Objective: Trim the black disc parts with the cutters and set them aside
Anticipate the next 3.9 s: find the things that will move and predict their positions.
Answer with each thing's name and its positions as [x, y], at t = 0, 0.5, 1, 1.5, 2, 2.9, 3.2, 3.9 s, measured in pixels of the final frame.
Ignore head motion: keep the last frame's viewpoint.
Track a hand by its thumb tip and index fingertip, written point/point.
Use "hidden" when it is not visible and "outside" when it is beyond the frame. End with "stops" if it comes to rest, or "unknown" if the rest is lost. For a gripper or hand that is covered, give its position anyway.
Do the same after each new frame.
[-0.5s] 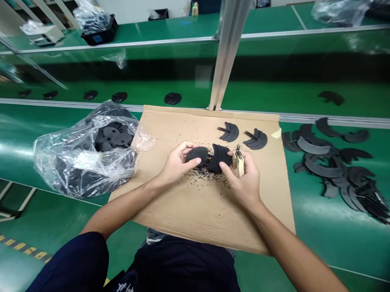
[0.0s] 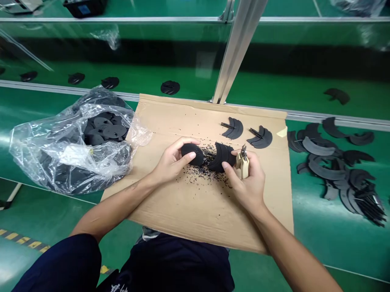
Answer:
cream-handled cutters: [244, 163] [236, 166] [236, 171] [234, 170] [229, 173] [229, 181] [229, 181] [234, 175]
black crescent part with stem: [222, 157] [216, 162] [217, 165] [215, 165] [211, 170] [208, 177] [208, 177] [207, 172]
black round disc: [192, 154] [199, 161] [201, 162] [200, 163] [199, 170] [195, 174] [196, 174] [195, 170]
left hand: [198, 153]/[197, 144] [202, 162]/[202, 148] [205, 161]/[205, 150] [206, 163]/[206, 161] [204, 171]/[205, 167] [206, 178]/[209, 168] [205, 177]/[209, 168] [207, 177]/[213, 166]
right hand: [223, 160]/[230, 153] [216, 164]/[222, 157] [214, 168]/[221, 160] [214, 168]/[219, 161] [211, 172]/[216, 164] [210, 177]/[214, 177] [211, 177]/[214, 177] [212, 174]/[219, 174]

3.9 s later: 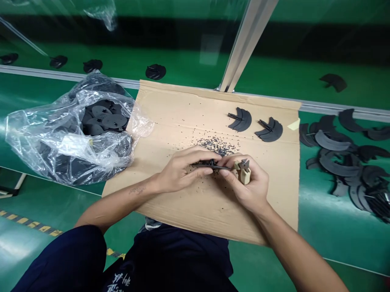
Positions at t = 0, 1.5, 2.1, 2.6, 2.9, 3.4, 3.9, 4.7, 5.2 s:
cream-handled cutters: [244, 171] [229, 166] [226, 165] [227, 167] [228, 164] [233, 163] [250, 173] [229, 166] [227, 159]
black crescent part with stem: [214, 166] [210, 163] [210, 164] [210, 165] [208, 161] [212, 156] [212, 162] [214, 166] [211, 161]
black round disc: [202, 165] [199, 162] [200, 164] [200, 165] [197, 161] [198, 155] [203, 160] [203, 164] [200, 158]
left hand: [215, 172]/[221, 160] [211, 167]/[216, 157] [210, 169]/[218, 158] [211, 171]/[217, 161] [210, 166]/[215, 156] [206, 157]/[209, 147] [197, 158]/[215, 155] [209, 168]/[220, 158] [211, 164]/[219, 156]
right hand: [219, 169]/[227, 169] [225, 163]/[220, 157] [228, 160]/[224, 156] [232, 160]/[226, 160] [229, 161]/[222, 160] [221, 161]/[221, 153] [231, 166]/[231, 163] [235, 157]/[230, 157] [235, 157]/[228, 151]

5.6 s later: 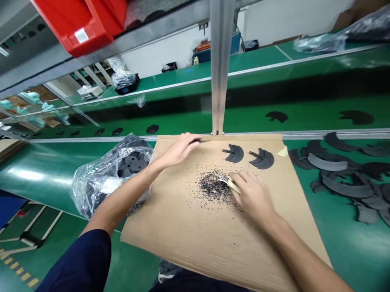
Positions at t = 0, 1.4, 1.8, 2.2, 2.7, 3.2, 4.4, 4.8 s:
cream-handled cutters: [229, 182] [217, 191] [221, 189] [221, 187] [218, 194] [264, 182] [243, 183] [237, 185]
black crescent part with stem: [199, 140] [176, 130] stops
black round disc: [193, 141] [173, 129] stops
black crescent part with stem: [277, 117] [277, 117] [277, 117] [277, 117] [269, 122] [240, 155] [223, 194] [218, 197]
black round disc: hidden hidden hidden hidden hidden hidden [195, 175] [206, 187]
right hand: [232, 181]/[229, 177] [224, 194]/[221, 187] [226, 190]/[223, 184] [228, 188]/[224, 183] [229, 194]/[224, 192] [242, 176]/[251, 163] [223, 183]/[230, 182] [218, 188]/[225, 186]

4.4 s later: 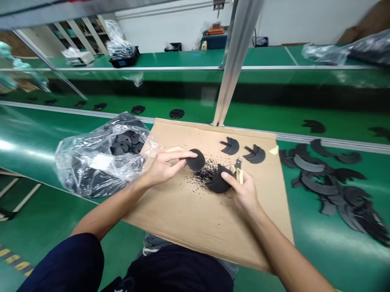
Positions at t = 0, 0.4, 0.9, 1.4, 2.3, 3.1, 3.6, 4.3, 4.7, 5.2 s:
cream-handled cutters: [238, 172] [233, 174] [231, 174] [228, 176] [227, 180] [222, 188] [221, 188] [222, 185] [226, 182] [219, 180]
black crescent part with stem: [219, 180] [215, 183] [213, 179] [211, 178] [210, 179] [206, 183] [205, 184] [201, 186] [203, 180] [200, 177]
black round disc: [195, 160] [202, 172] [198, 174] [201, 176] [200, 180] [195, 181] [195, 183] [192, 189] [195, 182] [193, 178]
left hand: [185, 158]/[195, 156] [203, 174]/[207, 159] [200, 167]/[199, 162] [203, 173]/[203, 166] [204, 176]/[206, 174] [203, 181]/[209, 177] [204, 184]/[207, 180] [202, 182]/[204, 183] [204, 185]/[211, 180] [203, 180]/[207, 172]
right hand: [220, 171]/[226, 171] [215, 174]/[221, 174] [215, 172]/[221, 171] [211, 174]/[217, 175] [209, 177]/[215, 175] [209, 184]/[210, 183] [207, 185]/[208, 184] [204, 187]/[207, 180] [209, 180]/[212, 180] [215, 178]/[212, 174]

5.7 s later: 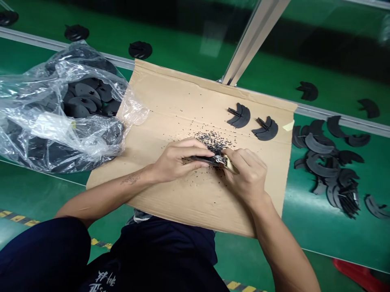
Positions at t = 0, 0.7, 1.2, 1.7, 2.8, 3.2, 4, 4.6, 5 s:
cream-handled cutters: [224, 161] [225, 154] [221, 175] [226, 163] [226, 167] [228, 155] [231, 152] [225, 157] [257, 160]
black crescent part with stem: [207, 160] [206, 152] [208, 158] [211, 165] [211, 166] [201, 122] [172, 58] stops
black round disc: [196, 159] [195, 153] [199, 158] [199, 161] [200, 163] [189, 121] [167, 57] stops
black crescent part with stem: [308, 91] [308, 91] [308, 91] [308, 91] [308, 91] [308, 91] [308, 91] [307, 88] [274, 108]
left hand: [210, 164]/[217, 155] [206, 157]/[216, 149] [200, 154]/[213, 153] [202, 159]/[217, 158] [205, 164]/[218, 159] [198, 110]/[207, 112] [237, 143]/[226, 139] [303, 86]/[302, 88] [277, 98]/[273, 100]
right hand: [225, 156]/[219, 151] [228, 153]/[222, 148] [217, 166]/[212, 165] [229, 156]/[220, 152] [226, 157]/[221, 159] [230, 154]/[226, 149] [241, 154]/[235, 150] [235, 160]/[229, 157] [266, 155]/[262, 138]

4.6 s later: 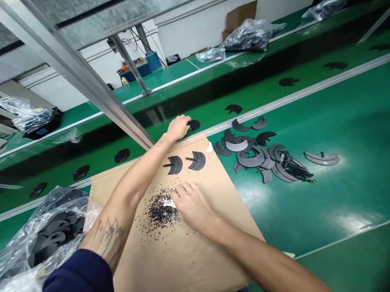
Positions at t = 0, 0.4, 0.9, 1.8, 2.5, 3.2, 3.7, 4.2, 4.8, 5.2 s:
cream-handled cutters: [170, 203] [174, 196] [159, 211] [163, 201] [163, 204] [161, 206] [162, 207] [163, 209] [160, 223] [161, 228]
black crescent part with stem: [193, 125] [177, 150] [148, 208] [156, 211] [156, 210] [157, 211] [156, 212] [154, 214] [153, 221] [152, 228]
black round disc: hidden hidden hidden [67, 224] [138, 214] [141, 217] [140, 218] [138, 223] [135, 229] [132, 235]
left hand: [188, 127]/[190, 127] [169, 148]/[170, 148] [74, 216]/[73, 223] [49, 218]/[66, 211] [138, 212]/[134, 208] [144, 215]/[140, 205] [143, 217]/[143, 200] [142, 220]/[141, 202] [142, 229]/[140, 215] [135, 234]/[135, 221]
right hand: [180, 199]/[175, 200] [175, 189]/[168, 178] [151, 213]/[150, 213] [143, 209]/[163, 207] [144, 212]/[160, 205] [141, 215]/[157, 208] [143, 215]/[157, 207] [146, 215]/[155, 211] [151, 224]/[144, 224] [152, 227]/[144, 227]

